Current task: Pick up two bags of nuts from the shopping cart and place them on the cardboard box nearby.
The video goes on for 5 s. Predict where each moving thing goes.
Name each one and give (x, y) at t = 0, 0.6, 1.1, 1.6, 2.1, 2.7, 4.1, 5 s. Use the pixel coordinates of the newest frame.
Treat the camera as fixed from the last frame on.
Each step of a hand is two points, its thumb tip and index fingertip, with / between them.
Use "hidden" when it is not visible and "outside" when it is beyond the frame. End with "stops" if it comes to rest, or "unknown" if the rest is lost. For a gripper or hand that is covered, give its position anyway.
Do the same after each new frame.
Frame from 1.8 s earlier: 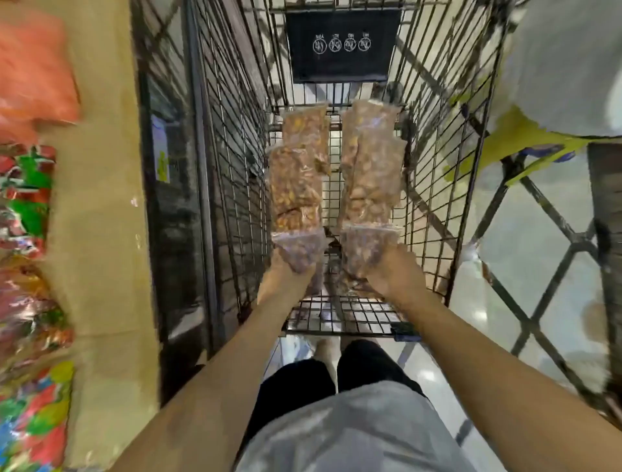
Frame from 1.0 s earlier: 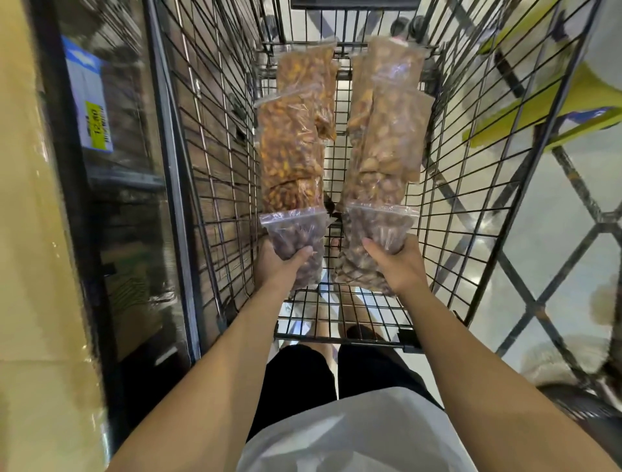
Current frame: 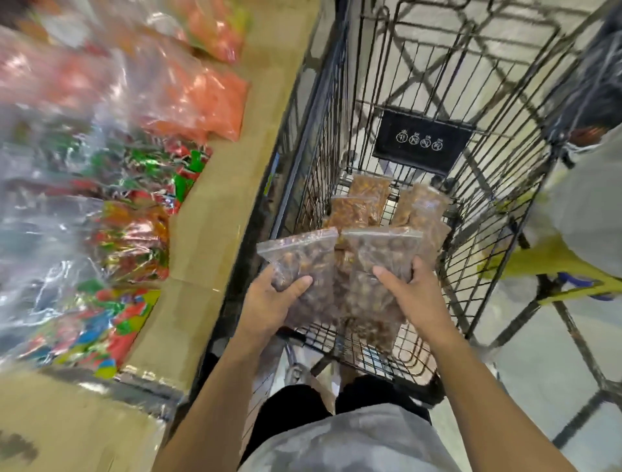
clear zip bag of round brown nuts: (303, 275) (138, 350) outside outside outside outside outside outside
clear zip bag of round brown nuts: (377, 272) (248, 300) outside outside outside outside outside outside
left hand: (311, 278)/(298, 275) (106, 408)/(81, 435) outside outside outside outside outside outside
right hand: (375, 270)/(388, 272) (215, 328)/(239, 297) outside outside outside outside outside outside

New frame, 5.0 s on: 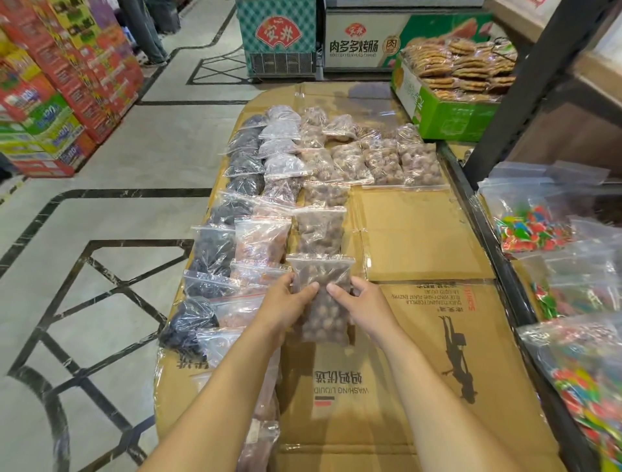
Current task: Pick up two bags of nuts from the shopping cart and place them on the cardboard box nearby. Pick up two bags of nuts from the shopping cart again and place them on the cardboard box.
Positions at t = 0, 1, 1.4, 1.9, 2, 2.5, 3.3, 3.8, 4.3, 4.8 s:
left hand: (318, 283)/(315, 280) (324, 288)/(311, 285) (371, 317)/(348, 292) (465, 369)/(439, 329) (489, 392)/(463, 347) outside outside outside outside outside
right hand: (328, 285)/(330, 290) (335, 288)/(348, 273) (396, 322)/(400, 293) (508, 387)/(520, 350) (531, 415)/(551, 382) outside outside outside outside outside

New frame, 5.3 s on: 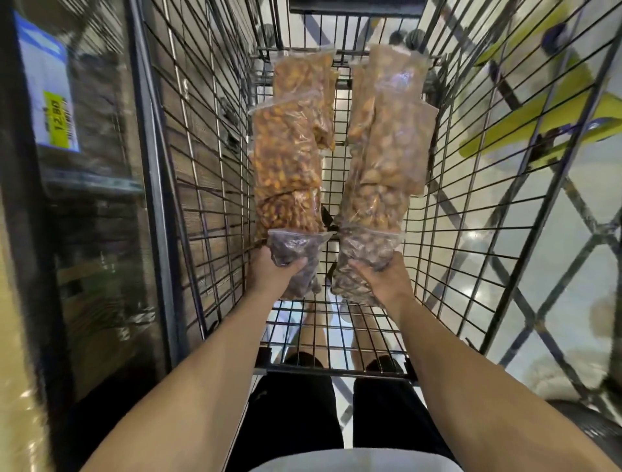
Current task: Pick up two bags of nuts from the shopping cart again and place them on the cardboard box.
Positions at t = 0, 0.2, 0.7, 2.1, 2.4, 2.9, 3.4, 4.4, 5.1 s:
red-striped zip bag of round brown nuts: (295, 260) (300, 265) (295, 263) hidden hidden hidden hidden outside outside
red-striped zip bag of round brown nuts: (365, 263) (365, 269) (384, 274) hidden hidden hidden hidden outside outside
right hand: (344, 259)/(372, 255) (347, 263)/(368, 263) (369, 275)/(388, 261) unknown

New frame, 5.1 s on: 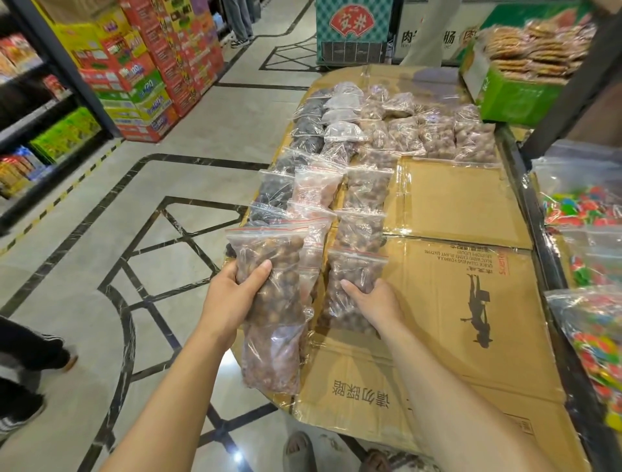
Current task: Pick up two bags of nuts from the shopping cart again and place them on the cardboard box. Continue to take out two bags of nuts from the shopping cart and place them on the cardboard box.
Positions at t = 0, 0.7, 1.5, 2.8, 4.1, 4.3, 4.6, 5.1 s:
red-striped zip bag of round brown nuts: (270, 274) (347, 302) (343, 356) (328, 327) stops
left hand: (267, 263)/(267, 259) (349, 297)/(344, 294) (342, 334)/(329, 338) (433, 371)/(412, 332) outside outside outside outside
right hand: (340, 278)/(361, 292) (363, 294)/(363, 289) (353, 340)/(365, 357) (463, 388)/(489, 356) outside outside outside outside

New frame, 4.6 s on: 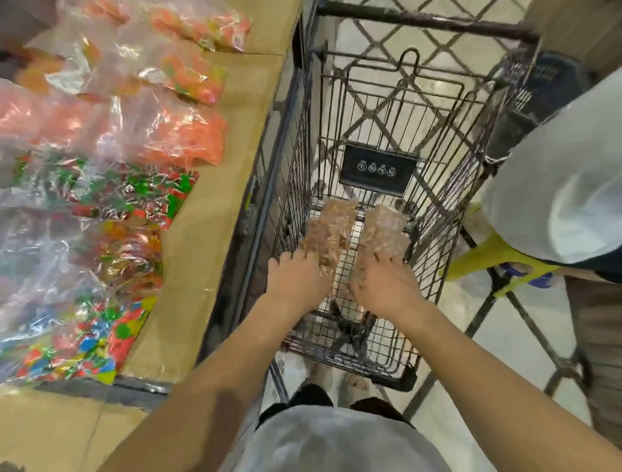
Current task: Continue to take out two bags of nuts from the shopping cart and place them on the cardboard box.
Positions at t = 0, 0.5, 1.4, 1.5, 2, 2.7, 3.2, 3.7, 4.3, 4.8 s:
clear bag of orange-brown almonds: (322, 239) (322, 239) (323, 240) (323, 241) (327, 241) (320, 230) (282, 231) (171, 372) outside hidden
clear bag of pale tan nuts: (381, 243) (381, 243) (385, 247) (384, 249) (381, 248) (381, 241) (373, 212) (306, 283) outside outside
left hand: (326, 274)/(309, 258) (330, 254)/(321, 245) (329, 237)/(307, 239) (330, 238)/(307, 240) (335, 238)/(318, 237) (324, 231)/(315, 226) (290, 227)/(267, 244) (181, 382)/(153, 382) outside unknown
right hand: (349, 279)/(366, 257) (354, 257)/(374, 238) (375, 239)/(390, 262) (375, 240)/(392, 261) (374, 244)/(384, 251) (378, 241)/(387, 243) (368, 217)/(380, 205) (310, 293)/(317, 239) outside outside

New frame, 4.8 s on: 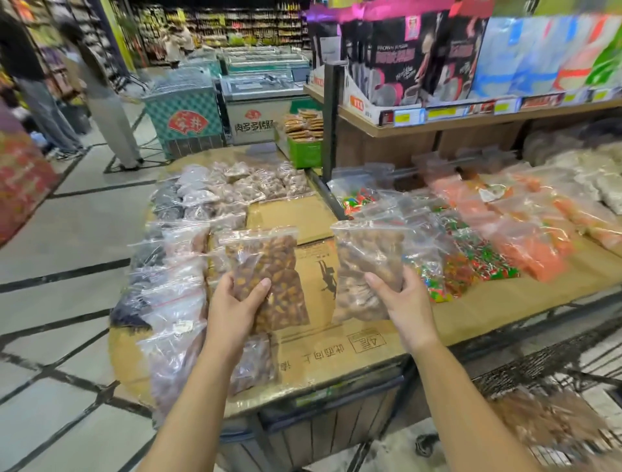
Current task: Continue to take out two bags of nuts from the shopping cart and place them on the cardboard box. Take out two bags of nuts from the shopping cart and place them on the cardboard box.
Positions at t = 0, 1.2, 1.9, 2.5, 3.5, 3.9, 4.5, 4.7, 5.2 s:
clear bag of orange-brown almonds: (265, 278) (280, 205) (272, 206) (277, 211) stops
clear bag of pale tan nuts: (368, 271) (332, 195) (309, 200) (307, 204) stops
left hand: (272, 275)/(255, 270) (282, 206)/(273, 207) (275, 198)/(268, 205) (276, 205)/(267, 216) (286, 208)/(267, 201) (303, 216)/(285, 204) (325, 260)/(307, 245) (349, 274)/(332, 257) (484, 314)/(467, 286)
right hand: (367, 274)/(376, 264) (330, 194)/(337, 194) (308, 198)/(314, 198) (304, 198)/(314, 201) (313, 203)/(323, 189) (326, 214)/(336, 195) (349, 259)/(367, 238) (374, 275)/(393, 253) (513, 321)/(538, 315)

